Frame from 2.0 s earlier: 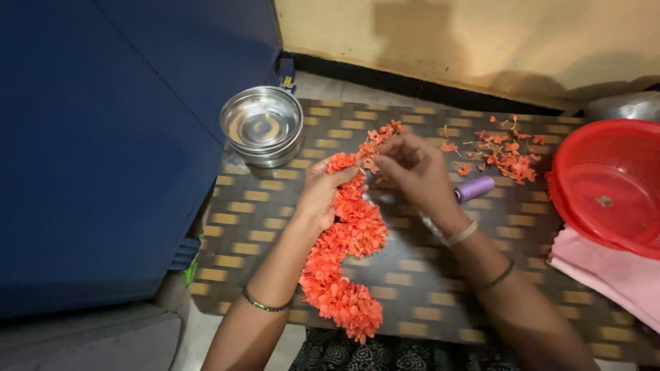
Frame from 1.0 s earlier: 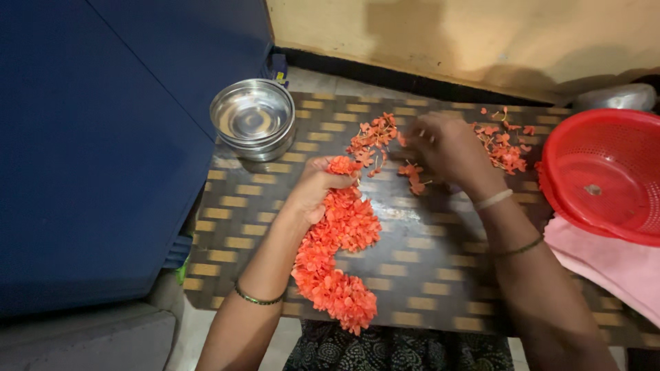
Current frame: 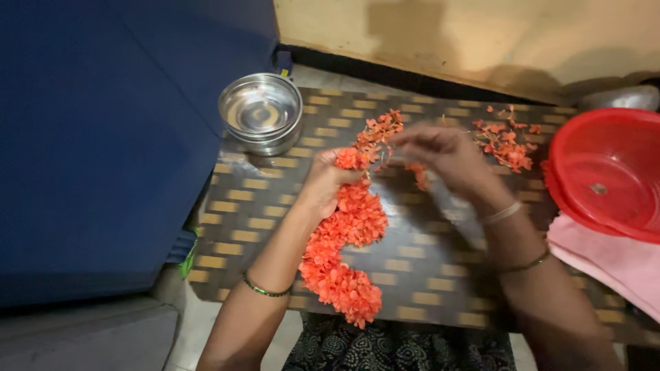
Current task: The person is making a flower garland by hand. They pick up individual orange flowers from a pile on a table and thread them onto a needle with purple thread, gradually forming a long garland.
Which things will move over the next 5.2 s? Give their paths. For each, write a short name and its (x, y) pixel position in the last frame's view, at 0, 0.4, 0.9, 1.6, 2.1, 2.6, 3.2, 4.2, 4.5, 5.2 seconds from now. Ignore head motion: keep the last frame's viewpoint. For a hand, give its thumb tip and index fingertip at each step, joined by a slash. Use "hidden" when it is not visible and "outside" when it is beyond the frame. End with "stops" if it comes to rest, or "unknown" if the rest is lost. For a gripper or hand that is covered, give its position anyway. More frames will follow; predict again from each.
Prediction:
left hand: (362, 175)/(366, 158) (360, 183)/(365, 170) (355, 224)/(363, 211) (362, 160)/(363, 151) (356, 152)/(356, 144) (354, 149)/(355, 143) (354, 157)/(354, 144) (358, 168)/(363, 153) (353, 165)/(359, 148) (350, 158)/(354, 146)
right hand: (403, 149)/(393, 141) (437, 171)/(431, 169) (555, 99)/(516, 78) (403, 143)/(409, 139) (368, 148)/(366, 141) (364, 147)/(363, 139) (382, 152)/(374, 140) (388, 153)/(390, 149) (385, 160)/(383, 156) (391, 140)/(384, 134)

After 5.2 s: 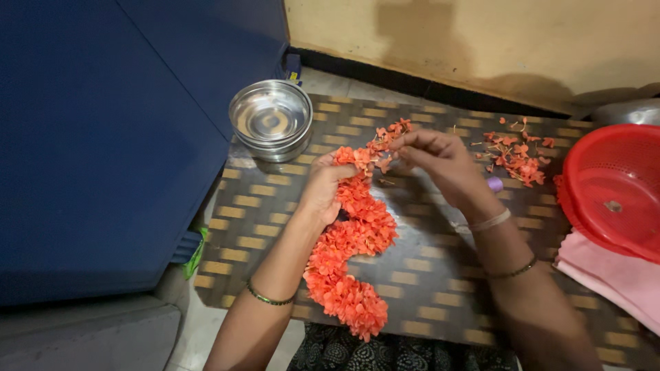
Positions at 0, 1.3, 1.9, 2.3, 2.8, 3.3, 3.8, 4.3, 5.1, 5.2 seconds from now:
left hand: (357, 168)/(362, 156) (360, 165)/(359, 156) (360, 164)/(360, 153) (360, 165)/(359, 151) (360, 163)/(361, 152) (357, 159)/(356, 150) (355, 162)/(355, 152) (360, 185)/(367, 168) (360, 171)/(361, 160) (361, 170)/(360, 160)
right hand: (400, 153)/(393, 147) (369, 177)/(362, 161) (381, 158)/(377, 149) (375, 168)/(371, 159) (371, 169)/(365, 160) (369, 169)/(360, 157) (365, 179)/(356, 160) (393, 169)/(388, 167) (401, 164)/(392, 152) (395, 166)/(388, 159)

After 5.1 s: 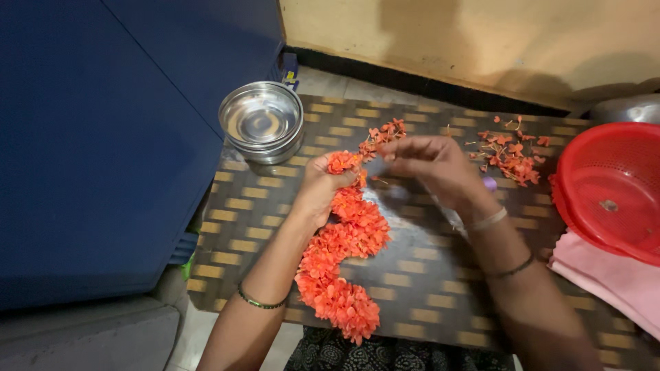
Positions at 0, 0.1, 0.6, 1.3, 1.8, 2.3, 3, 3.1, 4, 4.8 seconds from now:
left hand: (356, 173)/(356, 162) (356, 172)/(355, 162) (364, 171)/(363, 159) (366, 185)/(369, 168) (365, 183)/(369, 167) (366, 176)/(366, 163) (369, 176)/(369, 165) (370, 179)/(370, 167) (357, 173)/(352, 163) (366, 198)/(376, 184)
right hand: (396, 165)/(387, 153) (390, 168)/(383, 161) (373, 173)/(370, 167) (426, 135)/(424, 132) (429, 152)/(430, 146) (389, 176)/(381, 165) (376, 177)/(377, 166) (376, 175)/(382, 163) (382, 165)/(376, 162) (380, 178)/(378, 171)

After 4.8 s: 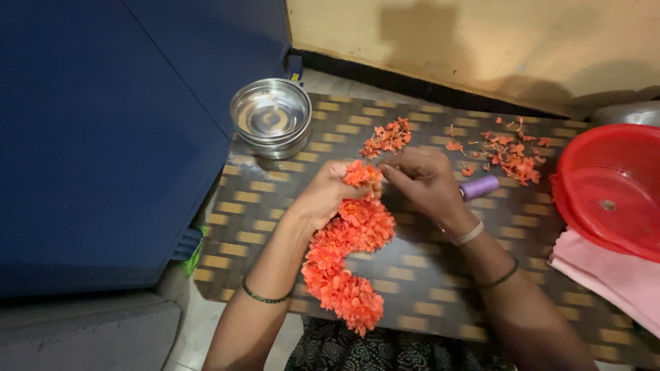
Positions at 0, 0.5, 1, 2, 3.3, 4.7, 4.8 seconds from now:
left hand: (370, 191)/(379, 178) (375, 200)/(386, 194) (357, 178)/(362, 182) (358, 186)/(374, 169) (371, 181)/(360, 155) (363, 189)/(366, 181) (366, 187)/(369, 179)
right hand: (385, 171)/(382, 164) (408, 165)/(401, 171) (409, 169)/(398, 188) (460, 128)/(385, 152) (417, 149)/(374, 159) (465, 157)/(464, 147) (419, 169)/(415, 163)

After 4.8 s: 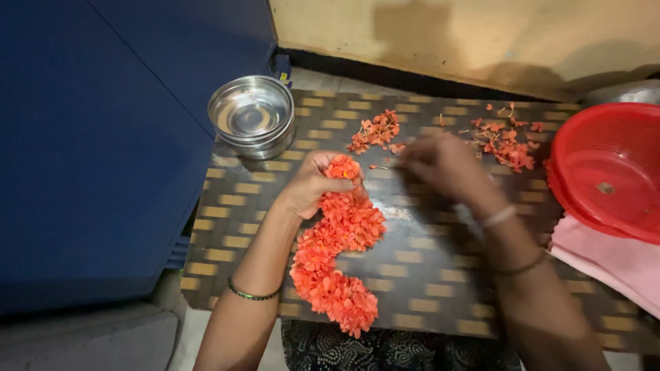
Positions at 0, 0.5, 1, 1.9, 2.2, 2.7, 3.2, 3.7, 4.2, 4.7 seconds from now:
left hand: (355, 185)/(357, 176) (357, 176)/(359, 169) (356, 172)/(357, 166) (348, 174)/(350, 173) (352, 175)/(353, 174) (346, 163)/(346, 155) (348, 168)/(348, 162) (344, 169)/(344, 163) (339, 156)/(340, 152) (340, 159)/(340, 149)
right hand: (408, 164)/(404, 158) (423, 153)/(428, 146) (413, 141)/(413, 117) (446, 135)/(433, 127) (382, 128)/(382, 119) (354, 161)/(354, 155) (394, 141)/(373, 124) (363, 141)/(355, 123) (350, 145)/(347, 139) (350, 169)/(337, 151)

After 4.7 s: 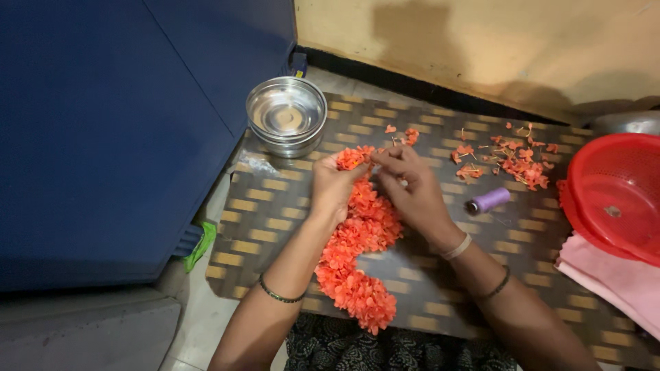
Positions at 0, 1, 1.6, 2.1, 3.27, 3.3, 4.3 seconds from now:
left hand: (367, 164)/(368, 154) (368, 170)/(369, 165) (362, 162)/(363, 154) (369, 177)/(369, 169) (367, 162)/(368, 155) (367, 163)/(368, 155) (364, 167)/(366, 153)
right hand: (381, 174)/(370, 156) (390, 147)/(395, 142) (371, 161)/(368, 155) (423, 162)/(412, 153) (378, 165)/(375, 156) (378, 165)/(375, 157) (432, 145)/(422, 134)

